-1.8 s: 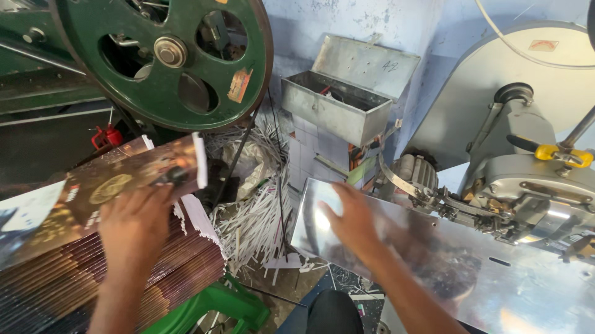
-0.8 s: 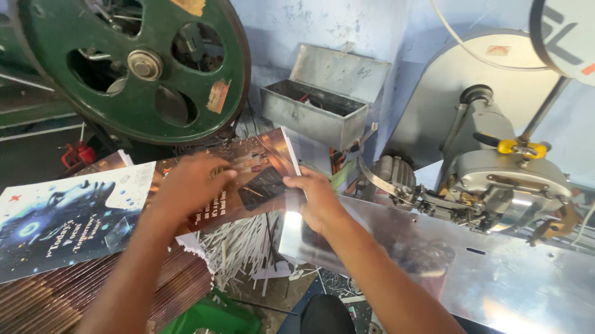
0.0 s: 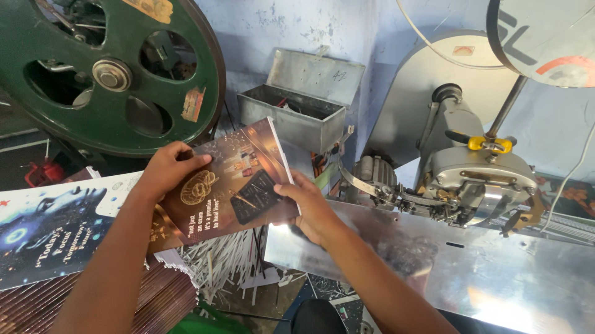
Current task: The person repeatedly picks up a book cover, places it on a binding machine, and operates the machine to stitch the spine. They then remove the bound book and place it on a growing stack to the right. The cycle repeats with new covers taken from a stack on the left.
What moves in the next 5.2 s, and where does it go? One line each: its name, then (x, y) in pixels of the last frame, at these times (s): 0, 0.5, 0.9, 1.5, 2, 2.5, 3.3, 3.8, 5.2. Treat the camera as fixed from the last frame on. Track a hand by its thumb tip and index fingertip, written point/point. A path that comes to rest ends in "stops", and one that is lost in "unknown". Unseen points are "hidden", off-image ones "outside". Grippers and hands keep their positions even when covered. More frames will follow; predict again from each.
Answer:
long blue and brown notebook: (135, 215) (150, 208) (196, 200) (206, 196) (217, 194) (228, 182) (218, 163) (214, 157) (176, 164)
left hand: (208, 160)/(195, 162) (215, 163)/(196, 165) (201, 157)/(176, 158) (147, 137)/(121, 141) (126, 149)/(100, 165) (89, 174)/(102, 170) (79, 176)/(81, 160) (66, 164)/(68, 153) (58, 121)/(63, 105)
right hand: (280, 187)/(275, 172) (299, 204)/(292, 208) (337, 215)/(329, 213) (346, 217)/(338, 220) (354, 216)/(344, 219) (361, 207)/(355, 211) (351, 179)/(339, 192) (353, 168)/(332, 188) (350, 195)/(342, 199)

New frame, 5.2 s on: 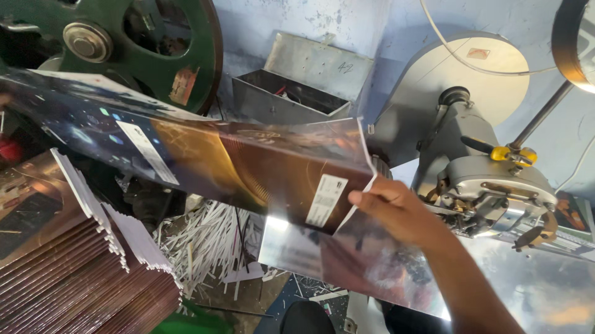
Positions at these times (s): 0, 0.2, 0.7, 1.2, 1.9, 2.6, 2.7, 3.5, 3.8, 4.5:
long blue and brown notebook: (172, 153) (178, 169) (219, 195) (241, 218) (289, 239) (332, 246) (334, 247) (337, 246) (343, 247) (373, 255)
left hand: (37, 94)/(44, 77) (47, 96)/(53, 80) (95, 120)/(101, 110) (141, 154)/(149, 145) (201, 184)/(208, 173) (241, 191)/(247, 180) (243, 191)/(249, 179) (246, 190)/(253, 178) (251, 193)/(252, 180) (275, 200)/(276, 186)
right hand: (359, 200)/(349, 203) (341, 216)/(357, 230) (353, 223)/(341, 226) (360, 245)/(357, 240) (415, 244)/(422, 244) (468, 256)/(478, 255) (467, 253)/(488, 241) (469, 256)/(473, 232) (475, 257)/(479, 234) (509, 264)/(512, 242)

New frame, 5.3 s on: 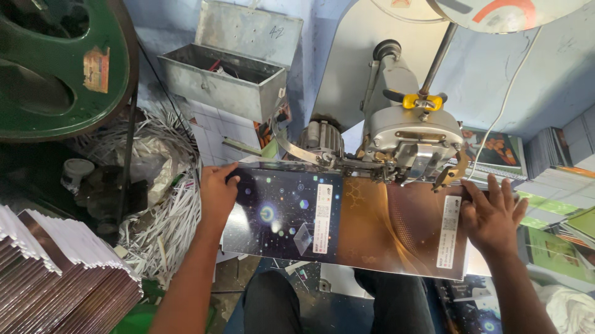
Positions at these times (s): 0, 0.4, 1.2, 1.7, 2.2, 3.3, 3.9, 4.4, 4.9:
long blue and brown notebook: (339, 220) (360, 221) (372, 224) (388, 226) (407, 227) (436, 231) (451, 233) (471, 234) (494, 236)
left hand: (238, 179)/(236, 163) (254, 179)/(252, 163) (266, 182)/(262, 164) (275, 188)/(270, 180) (296, 196)/(294, 182) (323, 205)/(327, 188) (338, 204)/(343, 189) (348, 208)/(358, 191) (366, 214)/(376, 193)
right hand: (466, 206)/(465, 184) (487, 206)/(492, 184) (498, 204)/(503, 183) (409, 200)/(419, 180) (428, 199)/(445, 189) (411, 203)/(421, 180) (426, 203)/(432, 179) (400, 206)/(408, 182) (415, 205)/(424, 181)

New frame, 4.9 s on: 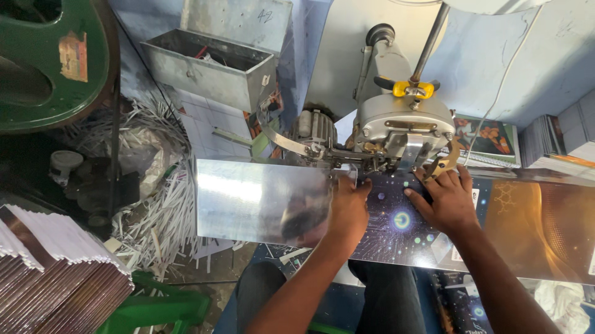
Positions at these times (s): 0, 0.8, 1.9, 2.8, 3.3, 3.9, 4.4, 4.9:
long blue and brown notebook: (486, 225) (501, 224) (583, 256) outside outside stops
left hand: (360, 204)/(369, 183) (368, 200)/(376, 184) (375, 206)/(377, 184) (371, 208)/(373, 185) (372, 208)/(375, 185) (372, 207)/(373, 184) (369, 212)/(372, 185) (341, 218)/(342, 188)
right hand: (408, 195)/(418, 170) (417, 197)/(423, 179) (570, 244)/(575, 228) outside outside (569, 297)/(588, 277) (519, 230)/(534, 203) (411, 209)/(402, 186)

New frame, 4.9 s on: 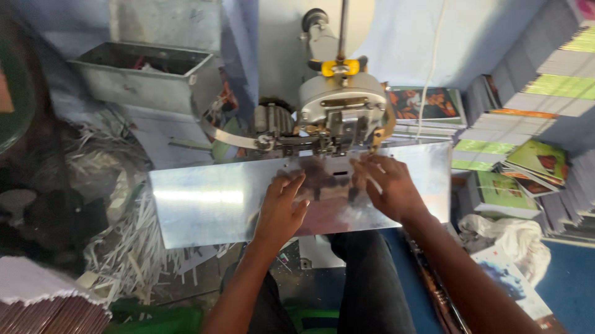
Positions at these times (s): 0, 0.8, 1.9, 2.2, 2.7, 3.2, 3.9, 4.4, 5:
long blue and brown notebook: hidden outside outside outside outside outside outside (46, 227) (66, 231)
left hand: (307, 203)/(302, 174) (156, 227)/(137, 199) outside (13, 277)/outside (6, 188)/outside (53, 167)/(45, 169) (87, 161)/(75, 166) outside outside
right hand: (370, 182)/(358, 162) (206, 205)/(187, 186) (10, 236)/(22, 232) (12, 223)/(12, 223) (93, 205)/(87, 196) (115, 188)/(107, 177) (164, 202)/(160, 202) (250, 188)/(244, 187) (267, 193)/(263, 195)

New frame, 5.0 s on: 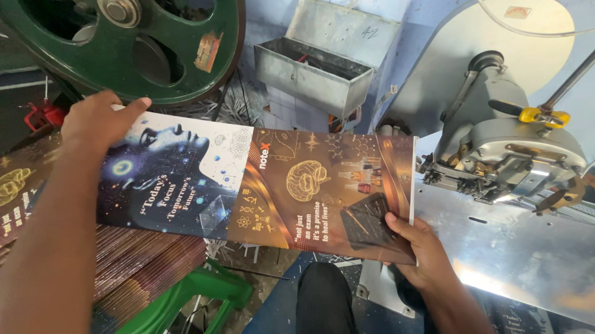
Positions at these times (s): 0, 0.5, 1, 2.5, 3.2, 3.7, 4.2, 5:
long blue and brown notebook: (242, 184) (254, 175) (288, 172) (235, 169) (258, 165) (289, 182) (328, 201) (354, 208)
left hand: (148, 105)/(118, 106) (113, 129)/(94, 137) (117, 126)/(123, 107) (86, 53)/(86, 45) (148, 76)/(152, 69) (204, 114)/(209, 110) (247, 141)/(251, 139) (269, 146)/(271, 143)
right hand: (393, 216)/(385, 216) (403, 217)/(400, 219) (473, 221)/(444, 220) (397, 250)/(382, 237) (390, 197)/(393, 212) (410, 194)/(404, 204) (452, 205)/(457, 223) (481, 215)/(491, 198)

